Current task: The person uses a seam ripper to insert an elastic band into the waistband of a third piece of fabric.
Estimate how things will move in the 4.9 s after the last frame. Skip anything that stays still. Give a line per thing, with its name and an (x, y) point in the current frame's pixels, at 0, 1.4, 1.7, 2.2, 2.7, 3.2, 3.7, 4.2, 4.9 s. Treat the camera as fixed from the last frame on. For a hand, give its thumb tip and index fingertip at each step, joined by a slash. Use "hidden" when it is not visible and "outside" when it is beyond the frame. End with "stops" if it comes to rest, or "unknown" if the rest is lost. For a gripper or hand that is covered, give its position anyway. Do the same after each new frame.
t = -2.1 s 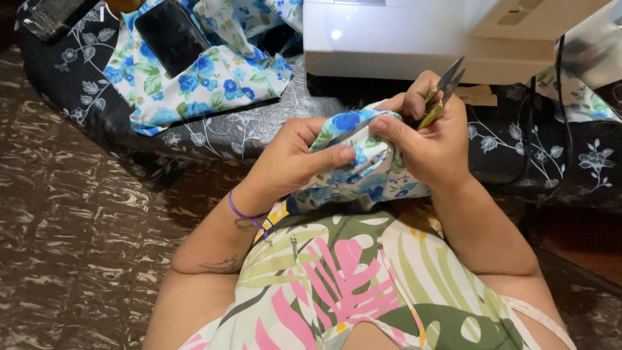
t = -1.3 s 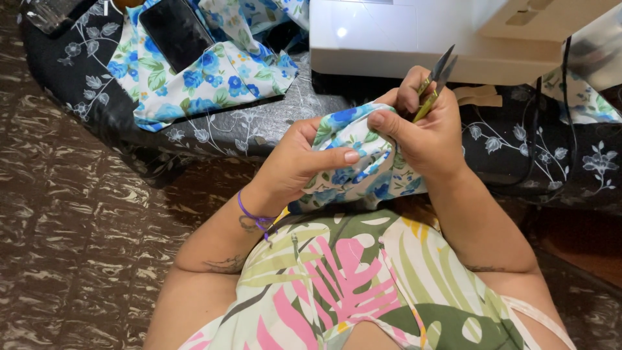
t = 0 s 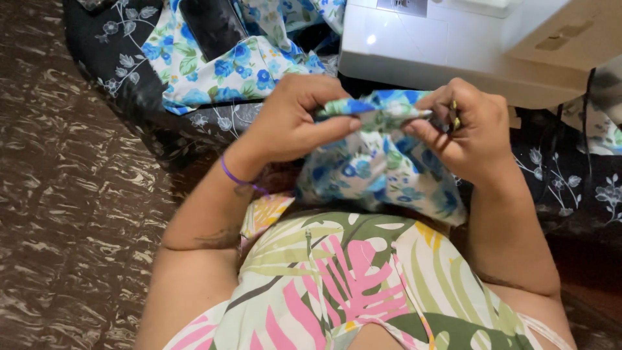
blue floral fabric piece: (374, 160) (308, 152) (301, 153) (302, 160) (302, 164) (287, 164) (278, 161) (283, 162) (284, 161)
yellow thread snips: (454, 115) (385, 33) (347, 57) (358, 42) (349, 72) (298, 123) (295, 122) (299, 120) (297, 117)
left hand: (362, 121)/(354, 126) (306, 92)/(304, 69) (286, 99)/(281, 72) (268, 90)/(270, 78) (278, 118)/(296, 110) (268, 109)/(261, 79) (266, 111)/(260, 84) (263, 110)/(264, 83) (269, 110)/(265, 83)
right hand: (404, 124)/(428, 114) (346, 70)/(376, 59) (329, 104)/(345, 64) (336, 87)/(344, 65) (319, 85)/(344, 76) (305, 114)/(323, 152) (299, 115)/(336, 149) (301, 111)/(336, 147) (301, 112)/(335, 139)

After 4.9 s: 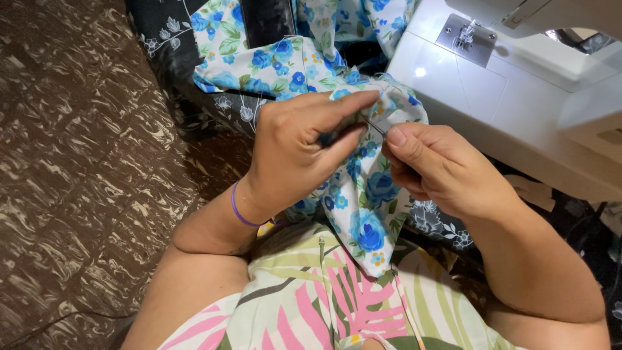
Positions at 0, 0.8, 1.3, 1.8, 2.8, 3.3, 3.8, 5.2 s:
yellow thread snips: (385, 135) (387, 134) (391, 135) (391, 140) (398, 136) (394, 139) (391, 136) (415, 126)
right hand: (394, 132)/(414, 168) (397, 130)/(418, 171) (400, 131)/(422, 169) (403, 137)/(421, 174) (410, 134)/(429, 171) (405, 134)/(421, 172) (401, 132)/(421, 172) (422, 134)/(418, 155)

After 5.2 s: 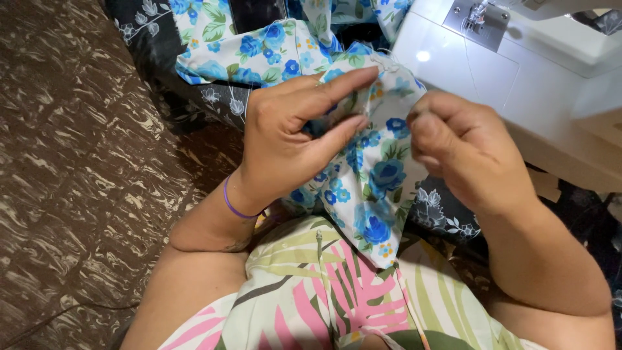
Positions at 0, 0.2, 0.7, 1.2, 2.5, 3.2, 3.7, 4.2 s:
blue floral fabric piece: (364, 163) (369, 168) (376, 171) (378, 174) (369, 174) stops
yellow thread snips: (414, 115) (446, 99) (454, 94) (443, 98) (395, 134) (396, 131) (397, 127) (403, 121)
left hand: (369, 114)/(370, 73) (378, 129)/(382, 85) (378, 135)/(382, 91) (363, 131)/(388, 125) (368, 117)/(375, 95) (366, 118)/(383, 95) (363, 117)/(383, 92) (365, 120)/(379, 90)
right hand: (421, 124)/(417, 146) (397, 114)/(407, 84) (430, 111)/(420, 110) (421, 112)/(421, 123) (407, 124)/(426, 169) (404, 121)/(425, 166) (407, 120)/(430, 165) (412, 114)/(434, 159)

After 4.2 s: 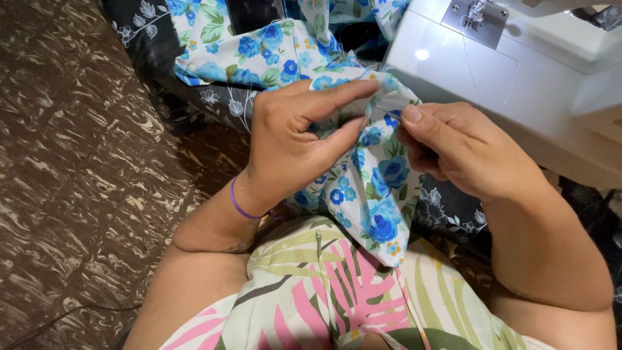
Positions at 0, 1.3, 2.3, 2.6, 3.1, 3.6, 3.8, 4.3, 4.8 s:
blue floral fabric piece: (367, 167) (368, 167) (370, 168) (370, 167) (369, 169) (369, 170) (368, 168) (374, 180) (379, 180)
yellow thread snips: (398, 118) (392, 130) (392, 129) (394, 131) (392, 131) (391, 132) (406, 128) (437, 110) (443, 107)
left hand: (360, 117)/(373, 87) (360, 118)/(376, 84) (364, 121)/(379, 85) (363, 121)/(377, 85) (364, 122)/(382, 89) (362, 125)/(383, 89) (366, 125)/(374, 89) (381, 156)/(383, 111) (378, 158)/(381, 119)
right hand: (407, 110)/(430, 156) (399, 122)/(427, 163) (401, 122)/(428, 164) (402, 122)/(427, 166) (400, 123)/(426, 167) (398, 124)/(427, 166) (413, 120)/(432, 166) (406, 126)/(403, 123) (417, 118)/(417, 124)

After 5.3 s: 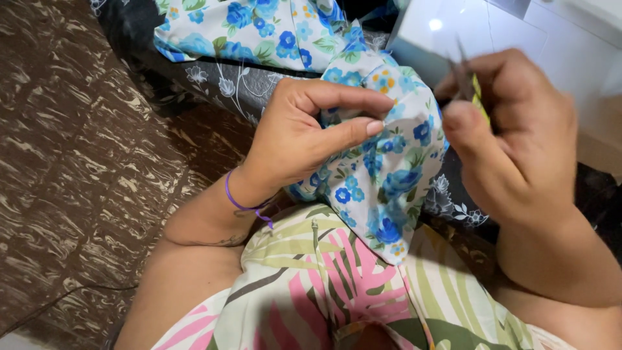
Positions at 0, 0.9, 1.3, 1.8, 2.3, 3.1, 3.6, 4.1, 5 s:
yellow thread snips: (471, 86) (408, 128) (407, 126) (407, 126) (412, 126) (408, 124) (409, 126) (460, 118) (447, 99)
left hand: (383, 126)/(388, 104) (380, 121)/(388, 94) (380, 118)/(389, 94) (381, 119)/(390, 93) (379, 120)/(389, 91) (380, 117)/(395, 96) (373, 115)/(391, 90) (380, 118)/(389, 89) (385, 133)/(398, 98)
right hand: (452, 102)/(448, 92) (419, 123)/(444, 175) (419, 122)/(443, 170) (419, 120)/(450, 169) (422, 123)/(455, 171) (417, 119)/(453, 168) (418, 122)/(453, 171) (420, 128)/(439, 142) (432, 105)/(421, 116)

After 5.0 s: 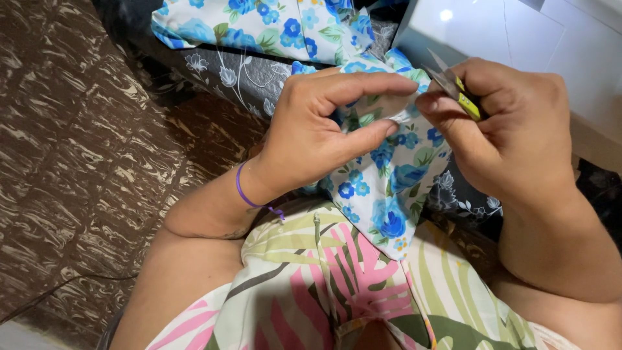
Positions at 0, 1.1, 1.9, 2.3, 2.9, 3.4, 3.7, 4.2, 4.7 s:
yellow thread snips: (459, 91) (448, 97) (426, 102) (445, 98) (414, 121) (410, 120) stops
left hand: (394, 125)/(410, 88) (374, 111)/(401, 93) (382, 120)/(400, 92) (379, 109)/(389, 83) (384, 115)/(388, 85) (381, 114)/(393, 90) (383, 111)/(392, 86) (380, 109)/(390, 83) (375, 111)/(395, 82)
right hand: (443, 97)/(431, 109) (407, 99)/(437, 92) (395, 118)/(406, 104) (423, 116)/(434, 93) (427, 112)/(448, 170) (421, 110)/(448, 166) (422, 108)/(450, 161) (422, 107)/(445, 163) (422, 103)/(446, 161)

